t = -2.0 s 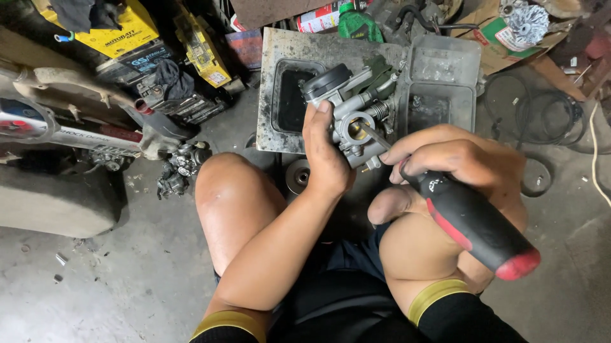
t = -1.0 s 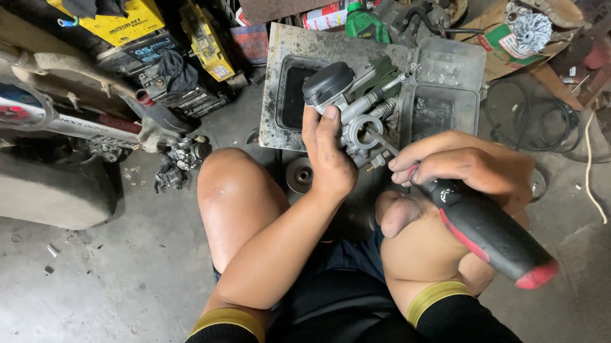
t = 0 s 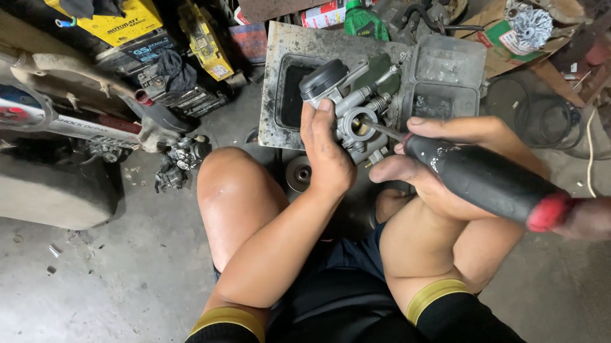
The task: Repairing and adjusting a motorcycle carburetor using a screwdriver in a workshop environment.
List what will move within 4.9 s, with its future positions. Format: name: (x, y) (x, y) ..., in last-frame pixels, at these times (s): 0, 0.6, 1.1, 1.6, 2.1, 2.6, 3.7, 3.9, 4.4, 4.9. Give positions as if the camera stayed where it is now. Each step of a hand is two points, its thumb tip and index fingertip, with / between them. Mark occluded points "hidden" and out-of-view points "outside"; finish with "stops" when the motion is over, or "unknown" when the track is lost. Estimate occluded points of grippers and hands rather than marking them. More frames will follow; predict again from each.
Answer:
silver carburetor with black cap: (347, 105) (361, 112) (377, 117) (377, 130) (378, 134) (377, 137) (371, 137) (371, 132) (372, 130) (366, 127)
black and red screwdriver: (451, 165) (461, 189) (463, 195) (460, 209) (462, 207) (462, 214) (457, 210) (456, 207) (457, 208) (463, 198)
left hand: (324, 109)/(339, 89) (340, 117)/(357, 106) (361, 114)/(379, 108) (378, 119)/(386, 109) (379, 126)/(383, 114) (375, 131)/(382, 122) (371, 130)/(376, 115) (371, 128)/(375, 114) (372, 126)/(375, 107) (364, 121)/(370, 102)
right hand: (391, 180)/(417, 139) (559, 288)/(537, 234) (547, 291)/(521, 277) (595, 331)/(515, 299) (537, 307)/(527, 302) (520, 305)/(519, 308) (524, 309)/(521, 310) (514, 305)/(519, 313) (517, 314)/(519, 313) (545, 305)/(507, 278)

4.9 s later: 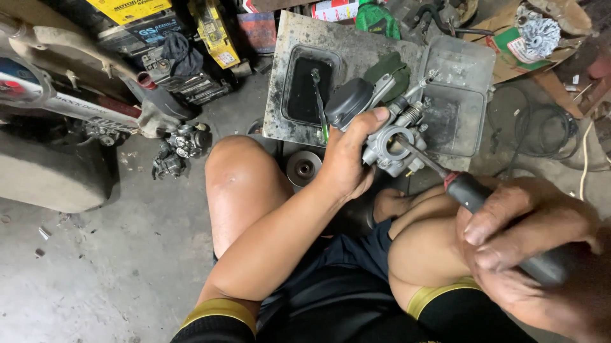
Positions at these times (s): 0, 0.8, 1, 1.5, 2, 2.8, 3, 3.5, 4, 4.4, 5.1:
silver carburetor with black cap: (378, 124) (396, 141) (395, 142) (388, 142) (389, 144) (400, 144) stops
black and red screwdriver: (479, 202) (487, 203) (488, 207) (477, 212) (473, 213) (482, 225) (483, 227) (498, 212) (508, 208) (510, 217) (500, 212)
left hand: (378, 117)/(385, 98) (394, 133)/(402, 131) (394, 137)/(402, 130) (387, 137)/(394, 128) (389, 140)/(397, 125) (398, 140)/(409, 131) (399, 140)/(406, 135) (400, 136)/(409, 136) stops
right hand: (560, 314)/(520, 284) (523, 278)/(554, 299) (514, 269)/(548, 300) (499, 269)/(521, 299) (526, 297)/(525, 311) (532, 309)/(526, 331) (538, 310)/(516, 325) (579, 314)/(547, 308) (573, 279)/(588, 282) (585, 309)/(571, 293) outside/(585, 298)

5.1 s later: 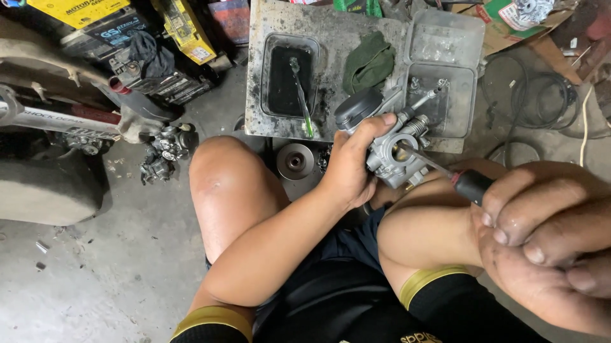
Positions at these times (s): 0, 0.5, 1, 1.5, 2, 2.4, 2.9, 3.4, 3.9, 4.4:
silver carburetor with black cap: (386, 130) (382, 128) (384, 138) (381, 134) (388, 135) (379, 123) (366, 116) (364, 117) (359, 118) (360, 121)
black and red screwdriver: (488, 194) (485, 199) (476, 215) (468, 218) (472, 232) (470, 203) (461, 185) (465, 182) (469, 175) (476, 178)
left hand: (383, 121)/(395, 123) (378, 117)/(387, 107) (379, 130)/(389, 123) (379, 129)/(393, 125) (389, 131)/(396, 125) (373, 114)/(385, 111) (359, 109)/(370, 101) (357, 110)/(365, 98) (352, 112)/(356, 95) (355, 117)/(353, 97)
right hand: outside/(578, 281) (525, 276)/(572, 307) (484, 260)/(537, 309) (530, 299)/(519, 319) (485, 312)/(516, 324) (581, 329)/(550, 286) (568, 313)/(552, 283) (588, 298)/(570, 258) outside/(576, 251) outside/(578, 264)

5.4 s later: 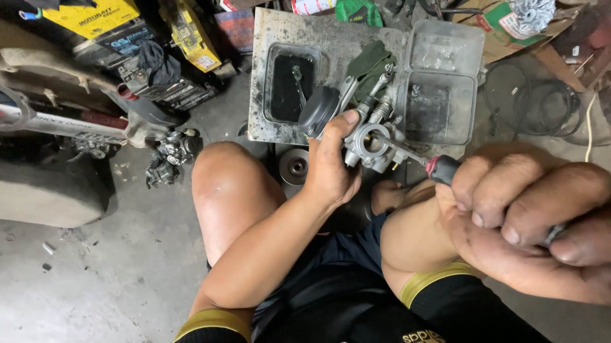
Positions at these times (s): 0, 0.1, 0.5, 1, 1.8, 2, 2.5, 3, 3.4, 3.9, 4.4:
black and red screwdriver: (461, 178) (463, 180) (463, 191) (478, 177) (471, 184) (472, 189) (492, 189) (496, 208) (491, 213) (482, 205) (468, 219)
right hand: (470, 230)/(563, 254) (501, 245)/(565, 265) (554, 290)/(559, 293) outside/(569, 250) (593, 261)/(582, 275) (589, 308)/(565, 300) outside/(536, 206) (608, 289)/(507, 219) outside/(505, 230) outside/(499, 216) outside/(530, 250)

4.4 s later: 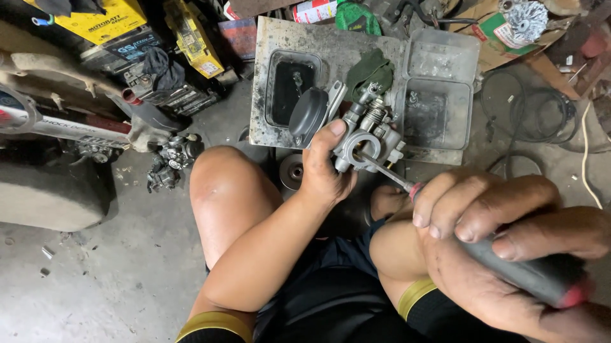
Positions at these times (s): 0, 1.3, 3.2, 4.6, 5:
silver carburetor with black cap: (346, 131) (349, 138) (355, 148) stops
black and red screwdriver: (454, 221) (443, 227) (433, 276) (444, 249) (453, 247)
left hand: (334, 130)/(347, 118) (338, 136)/(353, 122) (350, 153)/(356, 133) (347, 146)/(357, 121) (350, 148)/(354, 143)
right hand: (586, 318)/(514, 251) (521, 275)/(504, 308) (441, 233)/(445, 236) (471, 322)/(508, 338) (431, 214)/(416, 234)

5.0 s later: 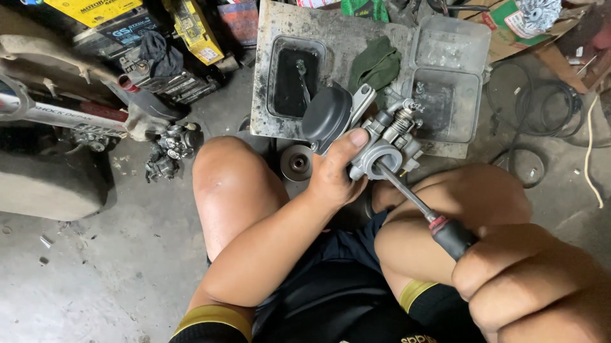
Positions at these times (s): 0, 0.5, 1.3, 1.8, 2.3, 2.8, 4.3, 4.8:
silver carburetor with black cap: (363, 137) (360, 137) (358, 134) (357, 144) (358, 142) (358, 143) (361, 154) (369, 158)
black and red screwdriver: (458, 243) (459, 236) (449, 242) (446, 262) (445, 259) (444, 263) (448, 275) (443, 283)
left hand: (356, 141)/(360, 135) (352, 140)/(367, 106) (352, 137)/(363, 118) (352, 147)/(365, 143) (352, 143)/(360, 148) (360, 145)/(360, 152) (358, 157)/(365, 164) (368, 162)/(367, 154)
right hand: (436, 210)/(420, 230) (495, 313)/(533, 335) (540, 271)/(567, 299) (486, 301)/outside (479, 293)/(481, 324) (474, 292)/(460, 306) (458, 295)/(417, 254) (406, 217)/(413, 221)

